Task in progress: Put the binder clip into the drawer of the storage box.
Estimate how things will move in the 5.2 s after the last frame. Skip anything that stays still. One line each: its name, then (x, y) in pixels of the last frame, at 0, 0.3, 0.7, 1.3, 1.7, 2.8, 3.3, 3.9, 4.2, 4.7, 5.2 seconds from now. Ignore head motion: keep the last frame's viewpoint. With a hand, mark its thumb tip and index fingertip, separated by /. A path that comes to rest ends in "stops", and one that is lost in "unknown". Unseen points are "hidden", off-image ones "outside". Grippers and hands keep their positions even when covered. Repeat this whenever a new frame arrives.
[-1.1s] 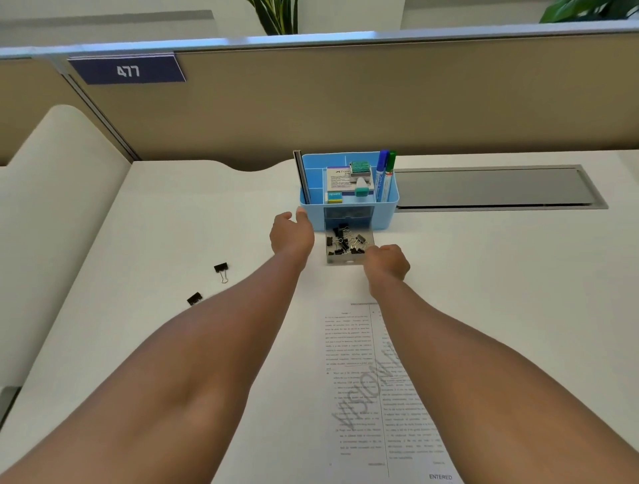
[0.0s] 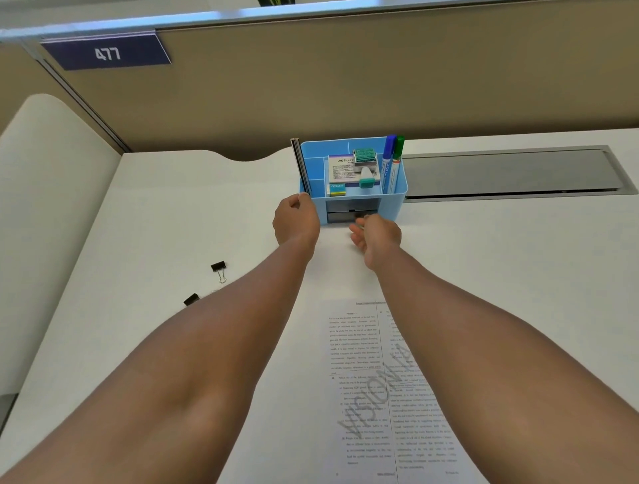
translucent grey plastic drawer: (352, 206) (352, 206) (352, 208) (355, 218) stops
black binder clip: (219, 267) (219, 267) (219, 267) (219, 267) (219, 267) (219, 267) (216, 269) (228, 286) (243, 293) (277, 270) (341, 208)
black binder clip: (192, 299) (192, 299) (192, 299) (192, 299) (192, 299) (192, 299) (187, 301) (197, 296) (212, 294) (249, 266) (306, 221)
left hand: (299, 194)/(302, 198) (299, 194)/(303, 197) (299, 194)/(304, 197) (299, 193)/(295, 198) (286, 204)/(286, 203) (192, 292)/(184, 286) (201, 301)/(191, 294) (206, 302)/(200, 290) (217, 298)/(209, 284) (254, 273)/(250, 262) (301, 225)/(293, 213)
right hand: (365, 222)/(367, 218) (353, 221)/(353, 217) (337, 216)/(338, 212) (344, 219)/(345, 227) (334, 228)/(340, 237) (231, 310)/(231, 279) (225, 296)/(220, 258) (232, 292)/(231, 282) (248, 296)/(245, 289) (283, 274)/(278, 264) (340, 208)/(343, 204)

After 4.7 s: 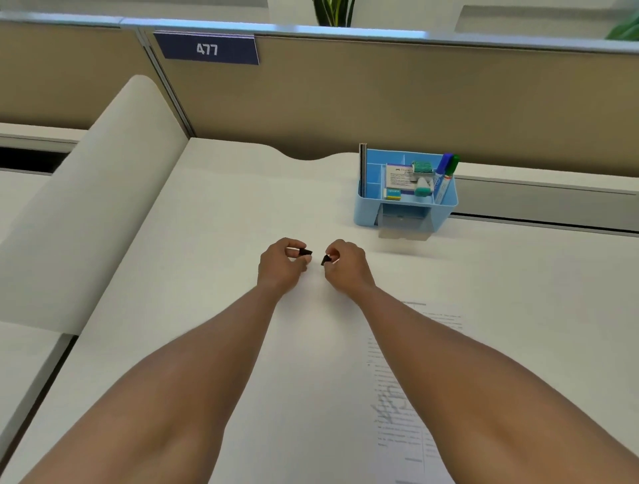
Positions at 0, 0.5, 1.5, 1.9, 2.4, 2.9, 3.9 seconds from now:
black binder clip: (326, 259) (399, 210) (419, 220) (419, 219) (419, 218) (419, 218) hidden
black binder clip: (304, 251) (361, 218) (399, 221) (399, 221) (399, 221) (399, 221) hidden
left hand: (307, 258)/(304, 248) (358, 221)/(351, 210) (379, 201)/(370, 188) (377, 204)/(370, 191) stops
right hand: (333, 263)/(329, 254) (399, 210)/(401, 207) (439, 220)/(436, 221) (418, 210)/(435, 221) (406, 206)/(434, 223) (405, 217)/(431, 224) (433, 208)/(437, 213)

